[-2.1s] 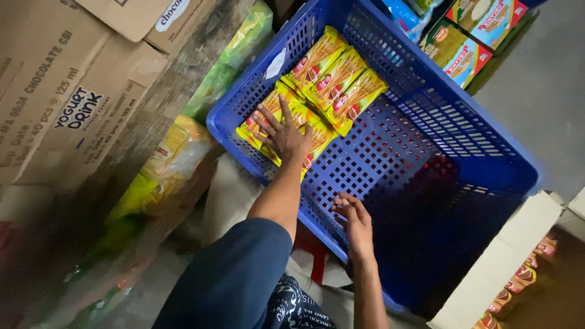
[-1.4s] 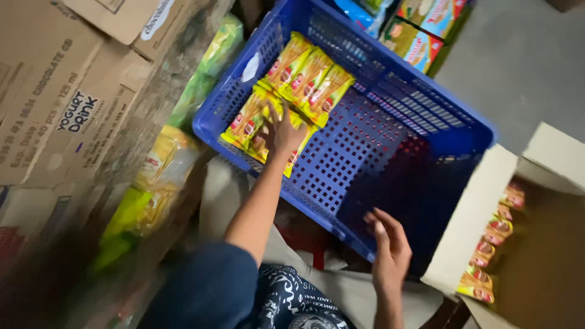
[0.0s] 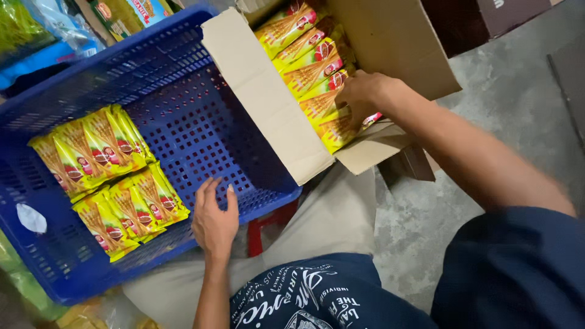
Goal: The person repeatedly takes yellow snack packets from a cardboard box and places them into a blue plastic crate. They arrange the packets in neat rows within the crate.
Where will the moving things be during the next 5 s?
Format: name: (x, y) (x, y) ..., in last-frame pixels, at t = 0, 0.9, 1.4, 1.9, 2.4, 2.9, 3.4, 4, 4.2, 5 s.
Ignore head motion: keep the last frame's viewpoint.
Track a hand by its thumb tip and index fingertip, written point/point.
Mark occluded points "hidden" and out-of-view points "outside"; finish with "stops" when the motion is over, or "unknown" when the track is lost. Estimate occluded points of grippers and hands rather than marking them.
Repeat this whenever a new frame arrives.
yellow snack packet: (342, 131) (346, 77) (249, 119) (207, 175) (139, 192) (123, 215) (134, 210) stops
left hand: (229, 188)/(220, 181) (228, 193)/(221, 184) (207, 194)/(206, 181) (179, 190)/(157, 173) (140, 197)/(104, 195) (116, 223)/(72, 216) (131, 203)/(91, 222) (91, 215)/(73, 236) (88, 218)/(71, 238) (117, 194)/(83, 209)
right hand: (353, 138)/(343, 110) (346, 98)/(352, 81) (228, 138)/(238, 118) (200, 179)/(195, 170) (200, 188)/(197, 177) (208, 186)/(206, 181) (203, 192)/(203, 188) (198, 198)/(201, 192) (204, 196)/(205, 190) (205, 192)/(206, 188)

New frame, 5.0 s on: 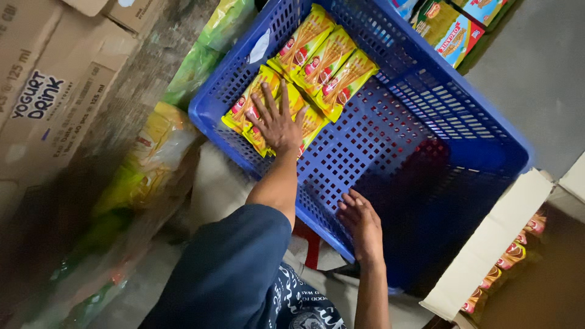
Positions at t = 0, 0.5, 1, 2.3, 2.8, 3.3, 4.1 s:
yellow snack packet: hidden hidden hidden (508, 215) (515, 224) outside (434, 208)
left hand: (305, 107)/(283, 83) (302, 100)/(276, 81) (294, 99)/(274, 83) (349, 190)/(357, 175) (352, 192)/(354, 178) (353, 194)/(356, 181) (361, 198)/(367, 187)
right hand: (358, 202)/(351, 193) (356, 202)/(351, 192) (362, 203)/(357, 192) (513, 222)/(531, 203) (502, 229)/(527, 202) outside (443, 200)/(442, 193)

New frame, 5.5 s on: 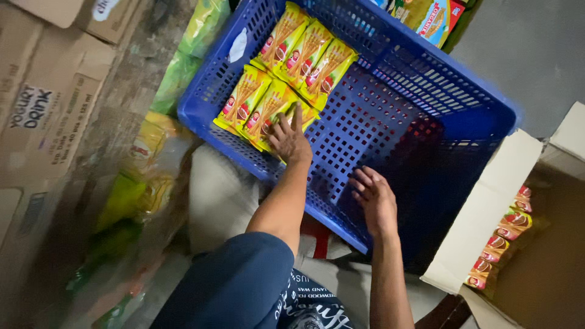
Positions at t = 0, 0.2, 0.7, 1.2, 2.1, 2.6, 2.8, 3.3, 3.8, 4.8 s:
yellow snack packet: hidden hidden hidden hidden hidden hidden hidden hidden (559, 220) (529, 197)
left hand: (297, 135)/(297, 103) (311, 131)/(295, 99) (310, 111)/(278, 95) (299, 93)/(269, 75) (315, 122)/(278, 83) (308, 112)/(268, 83) (301, 108)/(270, 84) (335, 113)/(317, 81) (361, 202)/(360, 180) (362, 200)/(363, 185)
right hand: (373, 177)/(365, 168) (367, 177)/(360, 168) (363, 176)/(356, 168) (361, 179)/(354, 173) (367, 174)/(356, 169) (374, 172)/(356, 171) (373, 173)/(357, 171) (370, 227)/(371, 206) outside/(583, 216) (526, 208)/(526, 203)

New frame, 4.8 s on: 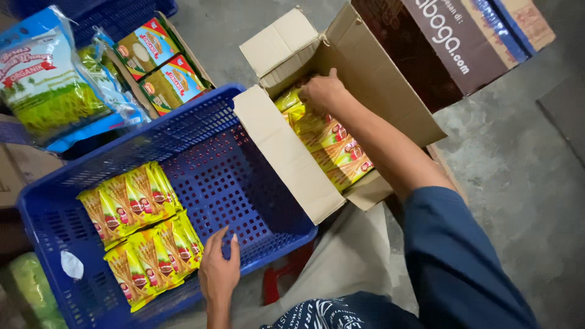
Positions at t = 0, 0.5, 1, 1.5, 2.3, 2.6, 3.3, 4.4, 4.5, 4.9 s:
yellow snack packet: (306, 102) (300, 79) (225, 198) (142, 216) (89, 218) stops
left hand: (234, 238)/(228, 227) (230, 241)/(224, 231) (217, 242)/(183, 223) (163, 224)/(128, 213) (112, 205)/(78, 205) (115, 208)/(80, 205) (171, 220)/(148, 201) (236, 244)/(227, 229) stops
right hand: (316, 106)/(312, 104) (288, 79)/(299, 58) (217, 199)/(221, 188) (215, 218)/(216, 209) (227, 238)/(228, 231) (229, 242)/(227, 233) (251, 262)/(239, 254) (322, 125)/(310, 109) (316, 141)/(305, 112) (327, 126)/(315, 128)

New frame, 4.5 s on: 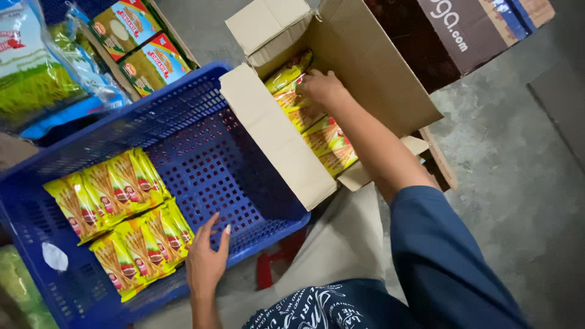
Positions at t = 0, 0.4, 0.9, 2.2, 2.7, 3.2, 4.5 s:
yellow snack packet: (304, 104) (312, 104) (304, 82) (99, 273) (109, 271) stops
left hand: (227, 229)/(219, 214) (225, 230)/(218, 214) (216, 233)/(209, 219) (118, 263)/(84, 246) (108, 263)/(86, 252) (139, 235)/(96, 256) (210, 236)/(203, 225)
right hand: (309, 123)/(297, 92) (320, 106)/(308, 109) (290, 80)/(305, 70) (173, 222)/(177, 214) (193, 228)/(195, 223) (200, 222)/(202, 218) (324, 120)/(321, 115)

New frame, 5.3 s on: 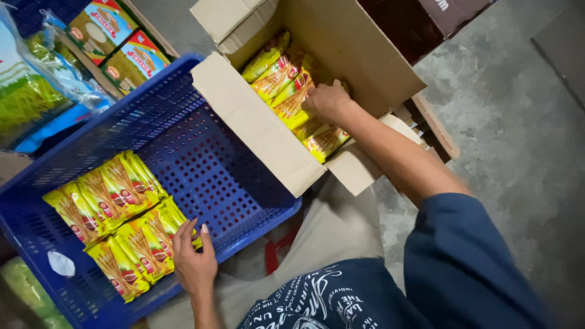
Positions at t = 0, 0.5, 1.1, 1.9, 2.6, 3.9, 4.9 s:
yellow snack packet: (314, 113) (306, 75) (195, 199) (90, 216) (92, 197) (88, 203) (88, 203)
left hand: (204, 229)/(196, 221) (204, 229)/(196, 220) (187, 227)/(162, 215) (124, 210)/(80, 206) (110, 180)/(70, 186) (154, 203)/(136, 191) (203, 243)/(206, 235)
right hand: (319, 110)/(312, 111) (295, 85)/(318, 73) (185, 201)/(195, 194) (192, 262)/(184, 246) (215, 255)/(207, 248) (205, 266)/(202, 261) (305, 86)/(287, 75)

